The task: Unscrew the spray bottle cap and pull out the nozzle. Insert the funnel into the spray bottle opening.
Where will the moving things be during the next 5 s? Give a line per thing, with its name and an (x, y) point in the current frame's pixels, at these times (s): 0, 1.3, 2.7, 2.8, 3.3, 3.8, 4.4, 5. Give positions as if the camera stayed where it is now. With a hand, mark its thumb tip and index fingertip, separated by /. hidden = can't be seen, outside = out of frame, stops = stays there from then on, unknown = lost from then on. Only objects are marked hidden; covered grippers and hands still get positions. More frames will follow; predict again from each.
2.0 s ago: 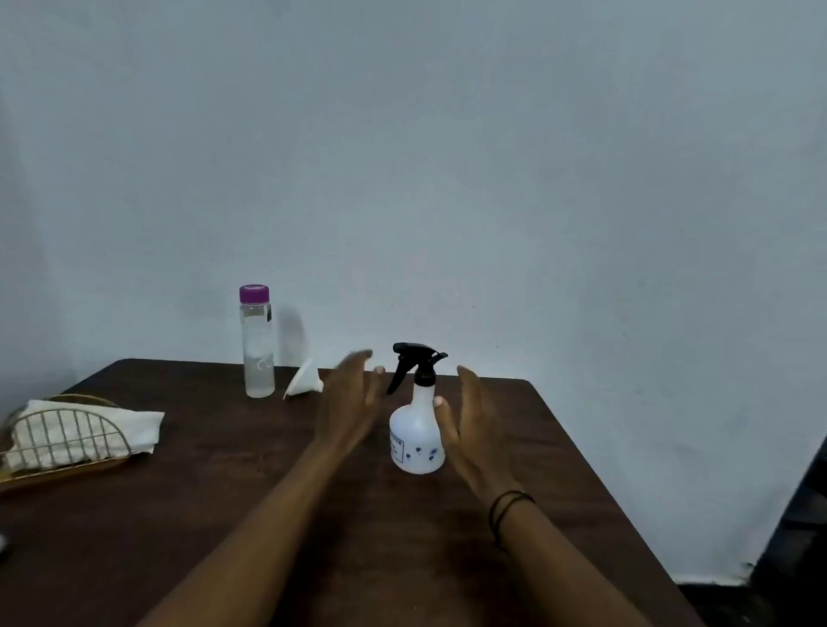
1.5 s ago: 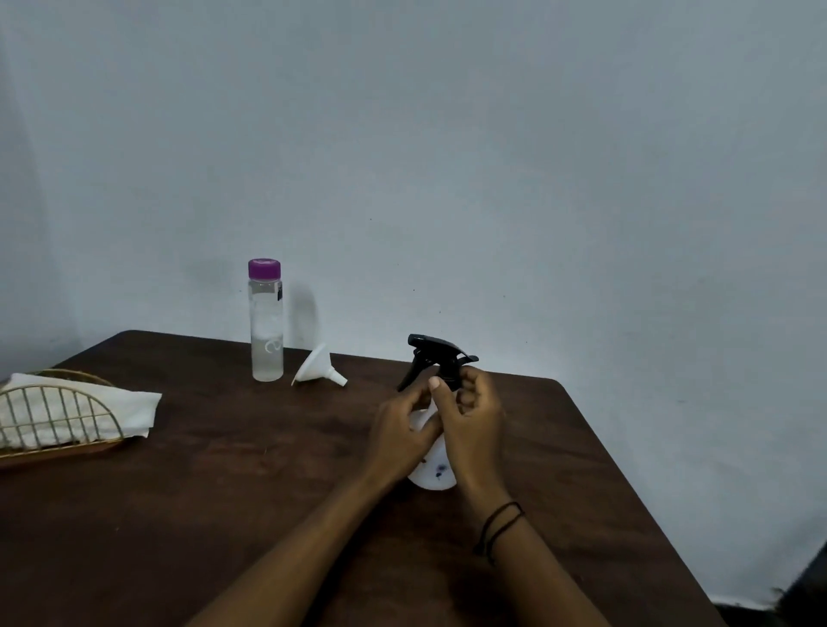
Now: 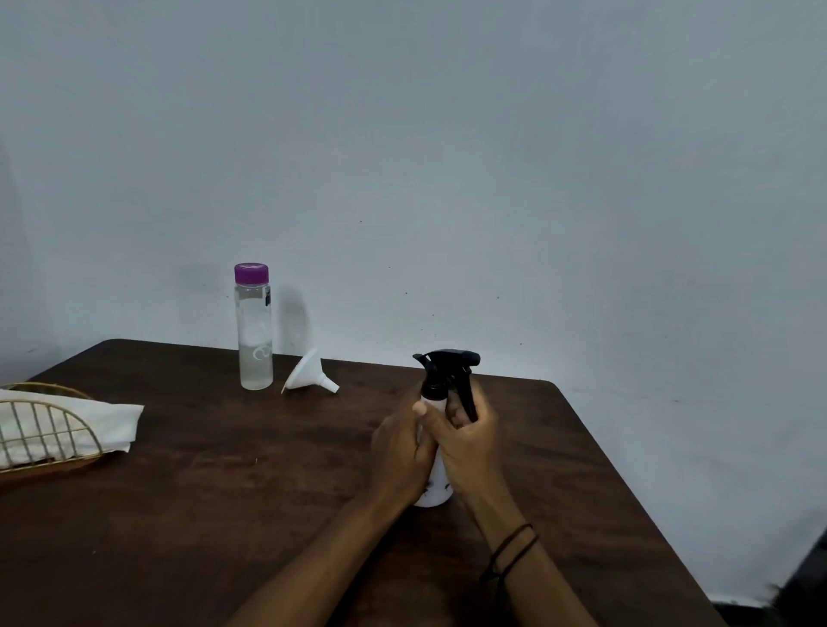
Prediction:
black spray nozzle with tube: (448, 368) (458, 364) (520, 392) (517, 421) (515, 440) (525, 444) stops
left hand: (432, 408)/(444, 405) (447, 414)/(432, 369) (445, 414)/(432, 399) (446, 415)/(431, 399) (447, 421)/(429, 417) (368, 387)/(368, 381) (286, 398)/(266, 370) (289, 398)/(277, 368)
right hand: (419, 403)/(436, 373) (441, 385)/(444, 371) (512, 419)/(531, 406) (512, 453)/(532, 433) (508, 457)/(536, 447) (387, 363)/(389, 364) (305, 395)/(320, 369) (315, 391)/(314, 391)

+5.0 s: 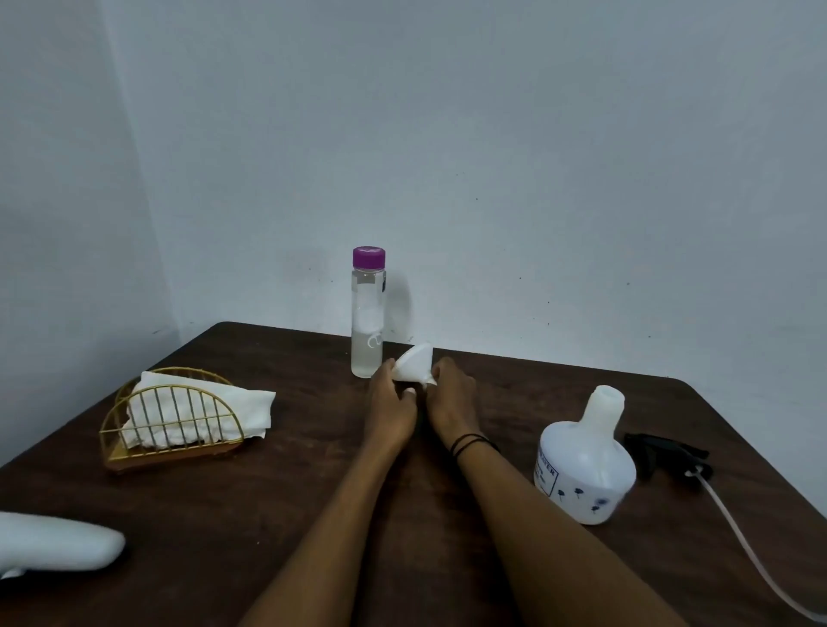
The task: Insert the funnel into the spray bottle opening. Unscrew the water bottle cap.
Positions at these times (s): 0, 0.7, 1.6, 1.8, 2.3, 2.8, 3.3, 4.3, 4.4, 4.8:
white plastic funnel: (413, 366) (510, 313) (627, 337) (625, 337) (616, 354) (629, 354) stops
left hand: (408, 389)/(392, 357) (464, 320)/(472, 294) (580, 369)/(576, 305) (577, 377)/(574, 307) (573, 401)/(564, 325) (573, 401)/(539, 331) (530, 375)/(538, 354) (370, 328)/(348, 310) (370, 330)/(364, 313) (381, 335)/(368, 316)
right hand: (433, 383)/(433, 383) (519, 335)/(551, 269) (624, 367)/(674, 318) (619, 367)/(666, 320) (617, 388)/(666, 339) (617, 398)/(684, 349) (601, 392)/(609, 372) (380, 332)/(373, 331) (376, 331)/(367, 328) (385, 348)/(381, 337)

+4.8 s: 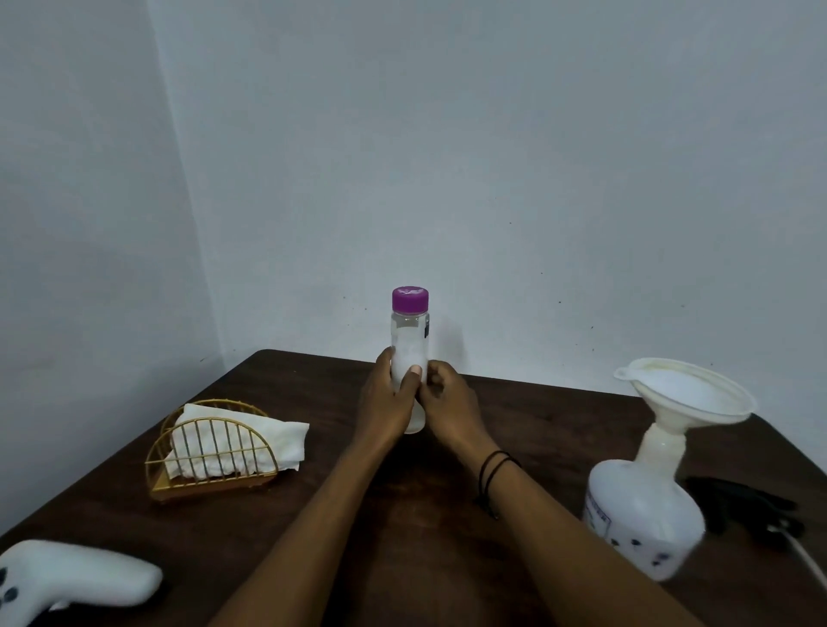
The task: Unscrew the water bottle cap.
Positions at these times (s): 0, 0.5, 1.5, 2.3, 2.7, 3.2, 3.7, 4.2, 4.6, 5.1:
clear water bottle: (410, 366) (477, 455) (633, 599) (611, 573) (603, 563) (635, 599) (635, 596) (635, 600) (636, 602) (653, 621)
purple bottle cap: (410, 300) (477, 350) (699, 485) (687, 487) (699, 496) (705, 491) (727, 494) (727, 500) (722, 499) (713, 495)
left hand: (414, 365)/(401, 346) (484, 440)/(464, 408) (660, 570)/(600, 465) unknown
right hand: (417, 379)/(414, 368) (486, 461)/(479, 432) (629, 478)/(680, 407) (626, 481)/(635, 389) (605, 479)/(673, 370) (642, 471)/(667, 391) (664, 462)/(721, 387) (630, 459)/(682, 382) (628, 458)/(674, 394) (648, 450)/(672, 380)

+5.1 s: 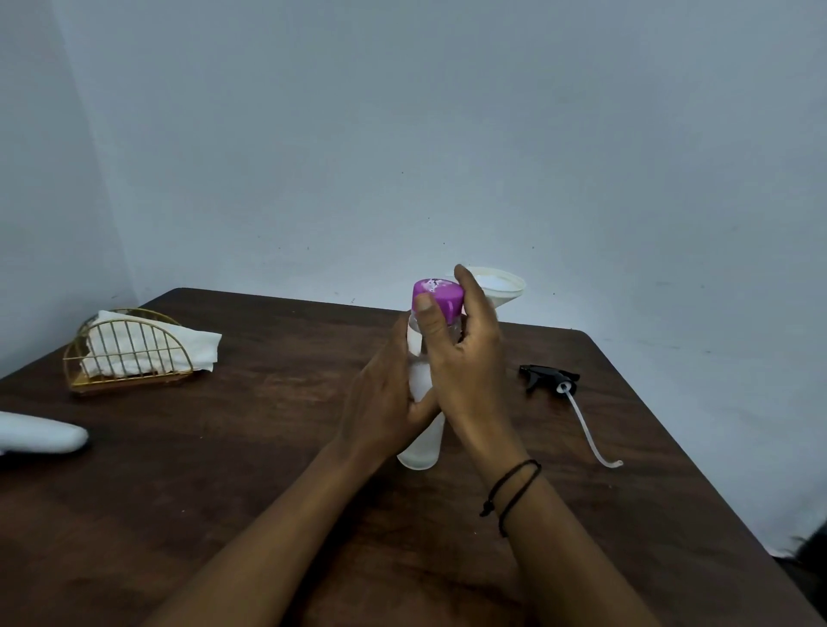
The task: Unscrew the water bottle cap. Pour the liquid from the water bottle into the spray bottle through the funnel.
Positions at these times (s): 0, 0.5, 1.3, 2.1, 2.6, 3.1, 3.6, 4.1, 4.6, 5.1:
clear water bottle: (423, 388) (429, 389) (432, 379) (432, 379) (433, 380) (499, 340) (576, 340) (591, 324) (606, 326) (613, 318)
purple bottle cap: (438, 299) (452, 298) (495, 286) (519, 423) (532, 431) stops
left hand: (456, 372)/(426, 302) (462, 378)/(427, 337) (461, 370)/(427, 307) (454, 373)/(429, 318) (413, 354)/(437, 354) (442, 305)/(451, 325) (451, 260)/(459, 292) (451, 260)/(457, 287) (450, 277)/(453, 292) (452, 277)/(455, 292)
right hand: (426, 292)/(458, 261) (425, 305)/(462, 266) (475, 284)/(502, 261) (501, 429)/(525, 423) (422, 369)/(434, 338) (480, 314)/(497, 292) (545, 316)/(559, 304) (552, 312)/(568, 292) (560, 319)/(571, 297) (559, 312)/(561, 274)

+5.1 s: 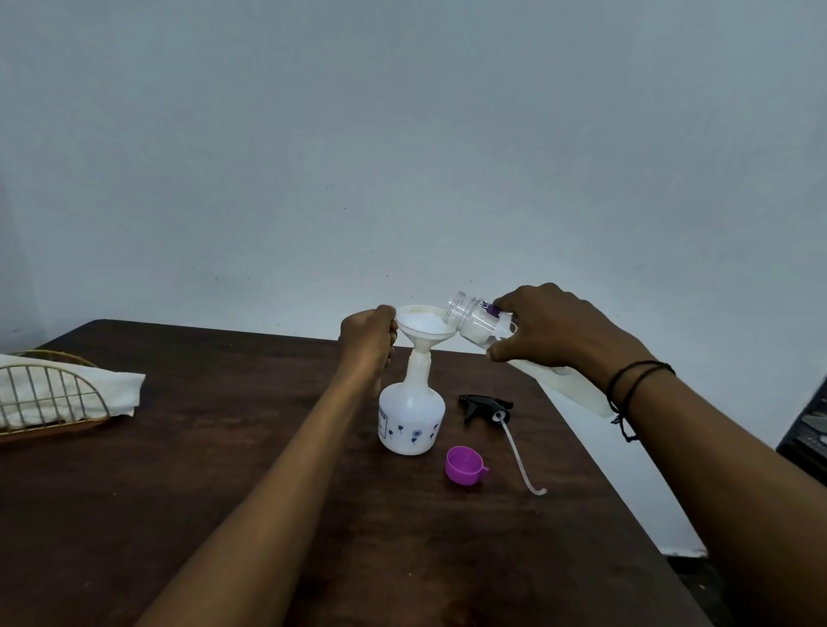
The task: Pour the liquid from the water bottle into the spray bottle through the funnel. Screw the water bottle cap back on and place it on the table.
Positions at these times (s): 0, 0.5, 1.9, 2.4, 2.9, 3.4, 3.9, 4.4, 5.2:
clear water bottle: (534, 356) (532, 344) (531, 335) (533, 324) (540, 309) (523, 273) (513, 264) (509, 321) (368, 407)
left hand: (389, 316)/(392, 331) (392, 315)/(394, 329) (391, 314)/(394, 329) (392, 314)/(393, 330) (393, 313)/(394, 330) (392, 314)/(394, 329) (390, 311)/(394, 332) (387, 297)/(390, 331) (395, 366)/(381, 345)
right hand: (486, 351)/(489, 314) (492, 348)/(498, 311) (488, 340)/(498, 304) (492, 335)/(495, 299) (495, 323)/(491, 290) (496, 290)/(464, 277) (501, 279)/(476, 279) (480, 326)/(496, 286) (397, 408)/(401, 381)

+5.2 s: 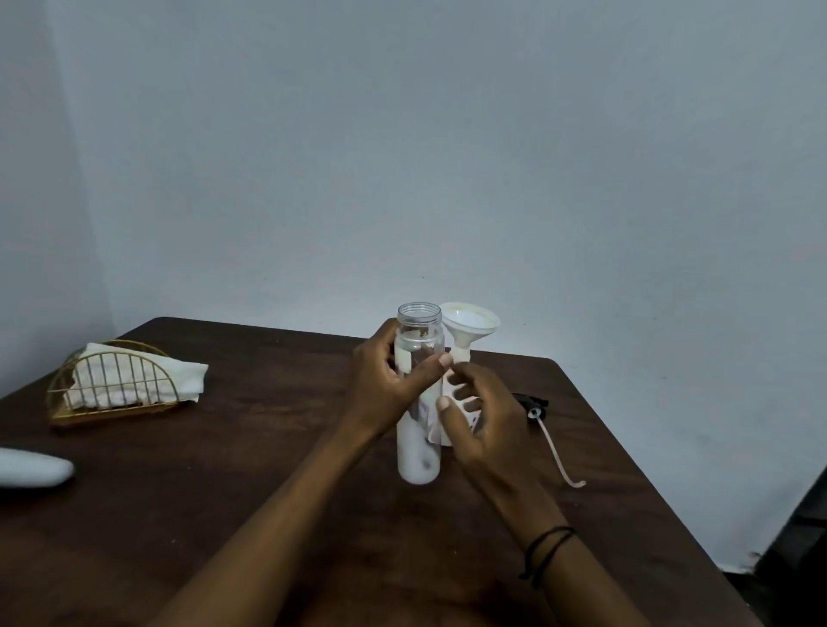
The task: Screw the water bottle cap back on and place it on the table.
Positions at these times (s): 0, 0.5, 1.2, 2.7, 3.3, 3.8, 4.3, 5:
clear water bottle: (419, 393) (408, 406) (406, 409) (405, 413) stops
purple bottle cap: (497, 452) (494, 451) (428, 315) (417, 333) stops
left hand: (445, 356)/(429, 337) (447, 368)/(426, 351) (443, 366)/(423, 348) (439, 366)/(419, 344) (431, 367)/(414, 352) (428, 369)/(415, 347) stops
right hand: (446, 395)/(448, 371) (479, 455)/(497, 438) (412, 313)/(434, 302) (436, 337)/(438, 315) (417, 343)/(432, 313) (405, 336)/(427, 319) (405, 338)/(419, 322) (401, 340)/(416, 322)

